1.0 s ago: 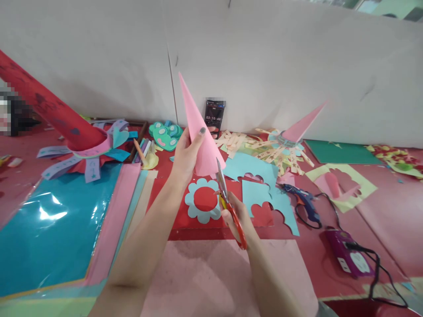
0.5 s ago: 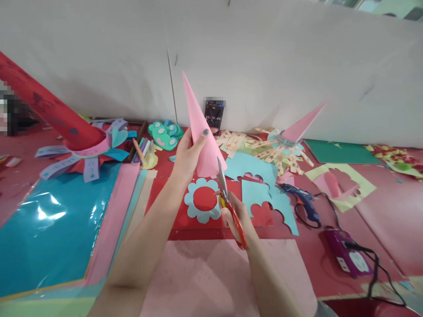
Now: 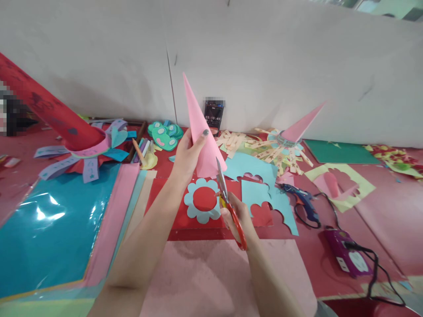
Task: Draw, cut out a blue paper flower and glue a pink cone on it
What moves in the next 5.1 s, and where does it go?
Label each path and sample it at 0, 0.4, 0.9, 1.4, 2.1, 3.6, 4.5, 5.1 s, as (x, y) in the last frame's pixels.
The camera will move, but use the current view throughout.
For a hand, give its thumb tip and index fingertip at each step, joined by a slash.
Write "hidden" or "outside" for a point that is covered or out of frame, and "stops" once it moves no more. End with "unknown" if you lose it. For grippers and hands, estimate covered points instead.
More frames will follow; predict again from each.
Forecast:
pink paper cone: (202, 137) (202, 137) (202, 137) (200, 134) (182, 130) (205, 137) (178, 132) (195, 138)
red and yellow scissors: (227, 202) (226, 202) (226, 202) (224, 202) (219, 204) (227, 203) (232, 199) (248, 171)
left hand: (208, 130)/(209, 131) (208, 130)/(208, 131) (208, 131)/(209, 131) (213, 131)/(208, 131) (185, 121)/(182, 120) (212, 131)/(208, 132) (177, 116)/(178, 119) (192, 123)/(203, 124)
right hand: (220, 206)/(215, 197) (219, 206)/(215, 196) (218, 205)/(215, 199) (213, 206)/(216, 199) (208, 215)/(212, 199) (224, 208)/(215, 197) (219, 207)/(219, 196) (250, 175)/(252, 163)

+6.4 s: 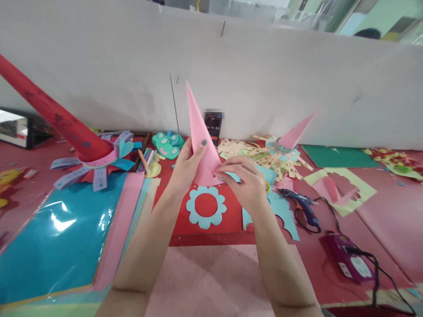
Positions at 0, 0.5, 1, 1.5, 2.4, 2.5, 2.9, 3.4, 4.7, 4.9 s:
pink paper cone: (202, 147) (202, 146) (197, 143) (200, 145) (196, 147) (194, 149) (188, 153) (196, 152) (199, 153) (200, 154)
left hand: (206, 140)/(206, 140) (206, 141)/(207, 140) (197, 137)/(200, 136) (203, 139)/(204, 138) (193, 139)/(200, 129) (187, 137)/(196, 128) (171, 130)/(185, 131) (185, 131)/(196, 132) (198, 140)/(205, 140) (198, 139)/(205, 140)
right hand: (221, 171)/(216, 174) (217, 167)/(227, 173) (213, 166)/(213, 172) (214, 165)/(223, 184) (221, 161)/(231, 183) (223, 159)/(229, 184) (214, 171)/(209, 188) (211, 176)/(208, 175) (220, 166)/(222, 188) (223, 166)/(223, 191)

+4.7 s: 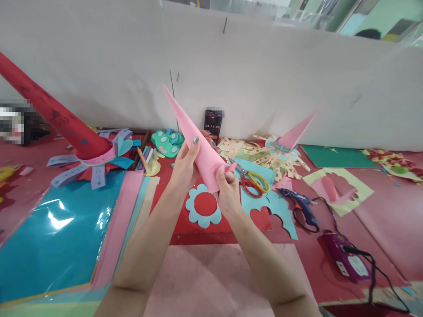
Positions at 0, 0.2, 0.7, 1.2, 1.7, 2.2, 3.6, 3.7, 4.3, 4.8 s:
left hand: (198, 139)/(206, 139) (198, 138)/(206, 139) (198, 138)/(206, 139) (182, 128)/(194, 137) (201, 142)/(192, 127) (211, 152)/(203, 130) (210, 146)/(213, 137) (205, 141)/(210, 136) (194, 132)/(198, 133) (203, 139)/(207, 133)
right hand: (221, 165)/(222, 188) (224, 165)/(223, 190) (236, 158)/(224, 179) (215, 174)/(208, 180) (213, 171)/(210, 179) (212, 173)/(213, 181) (233, 161)/(226, 190) (240, 162)/(222, 187) (212, 172)/(210, 179) (209, 176)/(211, 184)

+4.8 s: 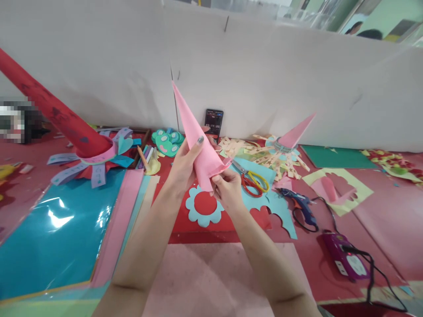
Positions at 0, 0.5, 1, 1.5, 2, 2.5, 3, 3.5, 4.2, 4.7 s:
left hand: (204, 137)/(207, 131) (206, 139)/(206, 132) (208, 137)/(205, 130) (201, 133)/(205, 133) (196, 129)/(205, 136) (198, 132)/(198, 133) (205, 135)/(204, 134) (198, 131)/(205, 143) (199, 133)/(204, 142) (201, 134)/(202, 133)
right hand: (209, 174)/(211, 183) (210, 166)/(216, 183) (218, 164)/(217, 180) (238, 156)/(224, 178) (222, 174)/(213, 181) (226, 165)/(221, 180) (231, 161)/(225, 178) (224, 164)/(220, 175) (223, 165)/(222, 176) (234, 159)/(223, 178)

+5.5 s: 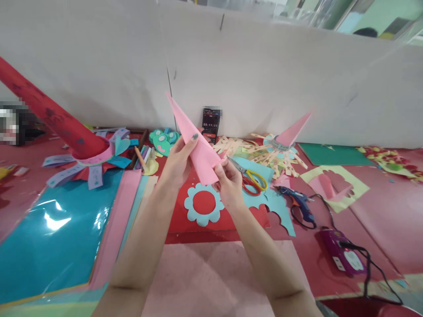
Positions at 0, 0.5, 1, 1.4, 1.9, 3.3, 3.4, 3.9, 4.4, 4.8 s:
left hand: (198, 134)/(200, 133) (199, 136)/(200, 133) (201, 137)/(200, 134) (202, 139)/(201, 137) (206, 140)/(203, 137) (209, 140)/(205, 137) (204, 138)/(203, 136) (198, 135)/(200, 133) (189, 130)/(195, 133) (197, 135)/(198, 135)
right hand: (217, 162)/(216, 173) (211, 163)/(214, 177) (211, 162)/(215, 179) (214, 162)/(221, 182) (221, 159)/(225, 179) (223, 159)/(225, 178) (222, 158)/(221, 175) (223, 157)/(220, 173) (217, 164)/(212, 171) (216, 163)/(217, 173)

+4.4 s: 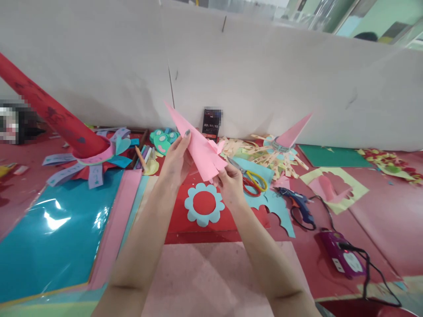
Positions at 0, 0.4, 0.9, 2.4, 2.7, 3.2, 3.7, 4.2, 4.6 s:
pink paper cone: (200, 150) (200, 147) (197, 145) (196, 145) (196, 145) (196, 143) (198, 144) (190, 143) (189, 141)
left hand: (191, 130)/(197, 133) (199, 136)/(200, 136) (198, 136)/(199, 133) (196, 137)/(199, 134) (196, 137)/(198, 134) (200, 138)/(199, 133) (192, 133)/(200, 131) (181, 127)/(188, 132) (189, 129)/(187, 128)
right hand: (219, 165)/(213, 171) (218, 164)/(219, 173) (217, 161)/(216, 170) (214, 165)/(215, 170) (214, 163)/(216, 171) (216, 161)/(217, 171) (219, 161)/(219, 170) (224, 159)/(218, 181) (214, 161)/(220, 169)

